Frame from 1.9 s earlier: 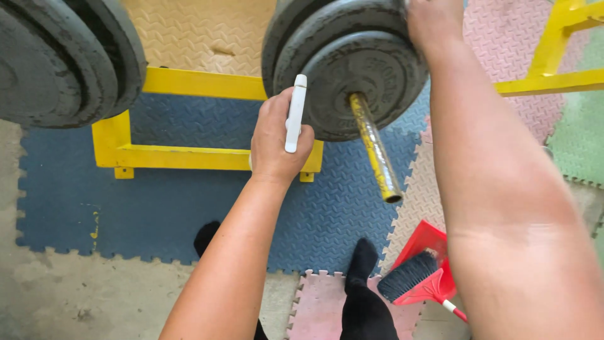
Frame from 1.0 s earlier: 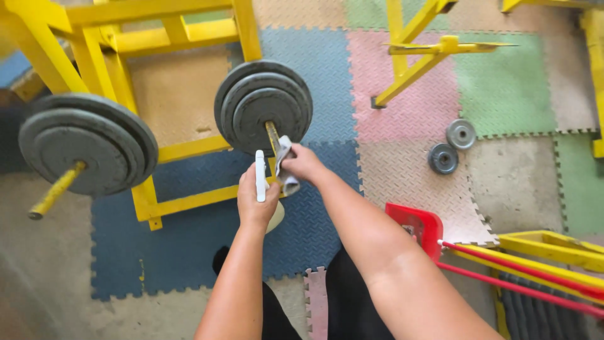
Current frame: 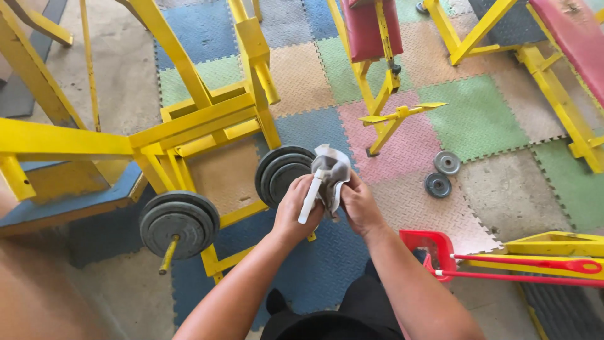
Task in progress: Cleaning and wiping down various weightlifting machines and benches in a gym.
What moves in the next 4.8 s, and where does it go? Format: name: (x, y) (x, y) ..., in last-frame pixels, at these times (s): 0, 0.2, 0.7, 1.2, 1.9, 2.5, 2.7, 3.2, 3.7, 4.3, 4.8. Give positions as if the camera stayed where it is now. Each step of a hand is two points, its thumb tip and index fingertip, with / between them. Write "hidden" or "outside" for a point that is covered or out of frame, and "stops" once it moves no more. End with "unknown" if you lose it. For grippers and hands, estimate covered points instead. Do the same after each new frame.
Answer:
spray bottle with white trigger head: (310, 199) (321, 174) (348, 99) (326, 61) outside outside outside outside outside outside outside
grey-white cleaning cloth: (332, 175) (344, 152) (383, 67) outside outside outside outside outside outside outside outside
left hand: (320, 202)/(318, 175) (332, 174)/(329, 147) (352, 95)/(345, 70) (332, 55)/(313, 38) outside outside outside outside outside outside outside
right hand: (336, 184)/(331, 165) (348, 161)/(344, 144) (393, 62)/(384, 54) outside outside outside outside outside outside outside outside

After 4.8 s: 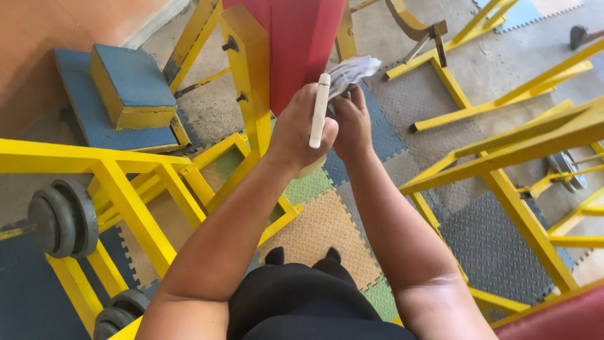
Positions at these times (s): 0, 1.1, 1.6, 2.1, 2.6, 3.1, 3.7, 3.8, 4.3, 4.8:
spray bottle with white trigger head: (316, 127) (317, 71) (314, 61) (302, 63) (312, 111) outside (331, 88) (326, 103) (305, 143) (309, 106)
grey-white cleaning cloth: (351, 74) (318, 29) outside (306, 51) (305, 90) outside (326, 54) (319, 78) (315, 129) (328, 84)
left hand: (327, 121)/(324, 88) (329, 55)/(319, 39) (324, 44)/(313, 24) (308, 48)/(298, 29) (320, 94)/(308, 81) outside (340, 74)/(332, 47) (335, 92)/(329, 73) (313, 133)/(304, 121) (318, 97)/(312, 75)
right hand: (337, 96)/(337, 74) (311, 47)/(309, 24) (310, 9)/outside unknown

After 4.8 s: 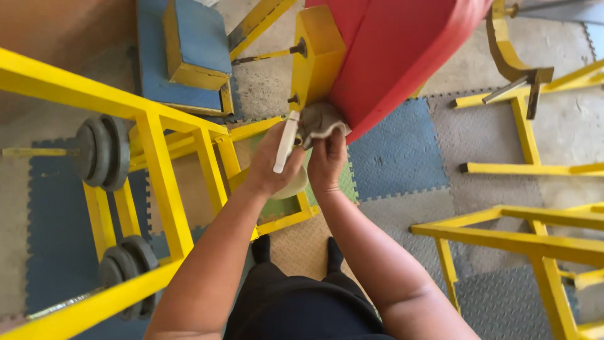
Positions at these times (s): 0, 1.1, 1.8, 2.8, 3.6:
spray bottle with white trigger head: (285, 156) (260, 170) (266, 155) (271, 152) (273, 157)
grey-white cleaning cloth: (321, 123) (316, 132) (316, 109) (333, 74) (336, 61)
left hand: (297, 148)/(296, 122) (273, 167)/(277, 144) (276, 150)/(282, 129) (283, 145)/(287, 118) (284, 150)/(288, 126)
right hand: (318, 133)/(322, 124) (298, 137)/(317, 126) (312, 116)/(327, 105) (323, 88)/(343, 77) (315, 81)/(349, 70)

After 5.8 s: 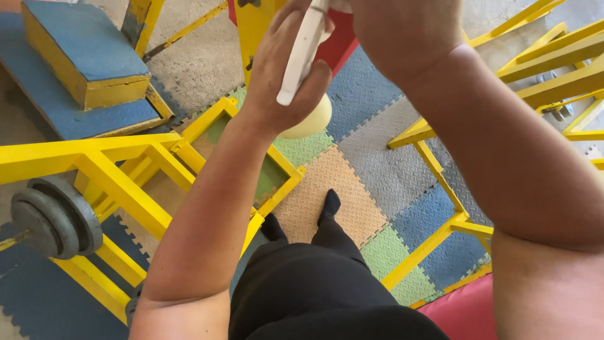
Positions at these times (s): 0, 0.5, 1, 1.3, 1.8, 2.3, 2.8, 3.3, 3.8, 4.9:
spray bottle with white trigger head: (300, 74) (292, 144) (297, 146) (320, 106) (283, 159) (258, 122) (265, 90) (256, 118) (252, 97) (251, 105)
grey-white cleaning cloth: hidden (311, 85) (317, 75) (359, 11) (307, 106) (306, 144) (337, 25) (278, 25) (232, 7) (262, 22)
left hand: (312, 62)/(321, 27) (305, 136)/(300, 102) (309, 136)/(306, 100) (332, 100)/(335, 48) (293, 150)/(289, 123) (273, 107)/(270, 86) (287, 66)/(268, 56) (271, 98)/(259, 85) (263, 72)/(254, 52) (261, 83)/(253, 64)

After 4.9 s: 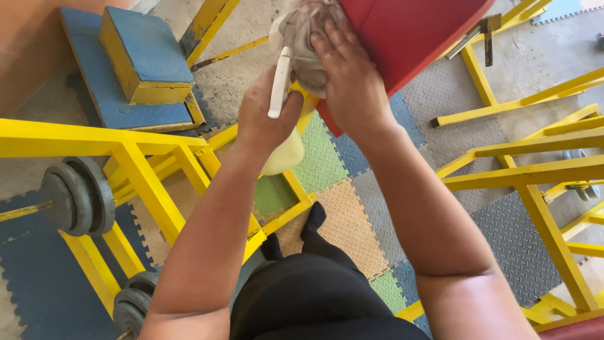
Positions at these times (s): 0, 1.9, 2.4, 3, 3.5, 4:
spray bottle with white trigger head: (280, 109) (308, 102) (271, 134) (268, 148) (257, 154) (274, 165)
grey-white cleaning cloth: (304, 40) (329, 16) (316, 13) (305, 77) (291, 81) (312, 150)
left hand: (294, 91)/(290, 74) (321, 90)/(323, 46) (280, 118)/(280, 96) (279, 135)/(276, 115) (266, 141)/(262, 121) (285, 157)/(284, 137)
right hand: (333, 67)/(316, 36) (345, 30)/(343, 12) (332, 40)/(325, 15) (296, 105)/(283, 79) (292, 115)/(275, 82) (327, 169)/(311, 151)

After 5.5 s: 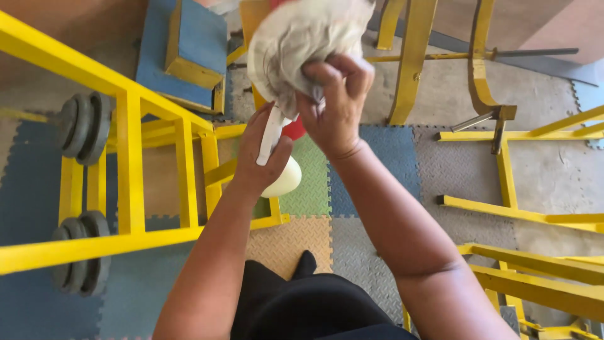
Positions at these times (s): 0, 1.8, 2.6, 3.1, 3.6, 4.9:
spray bottle with white trigger head: (274, 151) outside (327, 5) (351, 32) (396, 56) (483, 57)
grey-white cleaning cloth: (304, 47) outside outside outside hidden outside
left hand: (283, 137)/(284, 103) outside outside (353, 3)/outside (388, 32)/(372, 20) (471, 39)/(465, 26)
right hand: (303, 87)/(310, 68) outside outside outside unknown

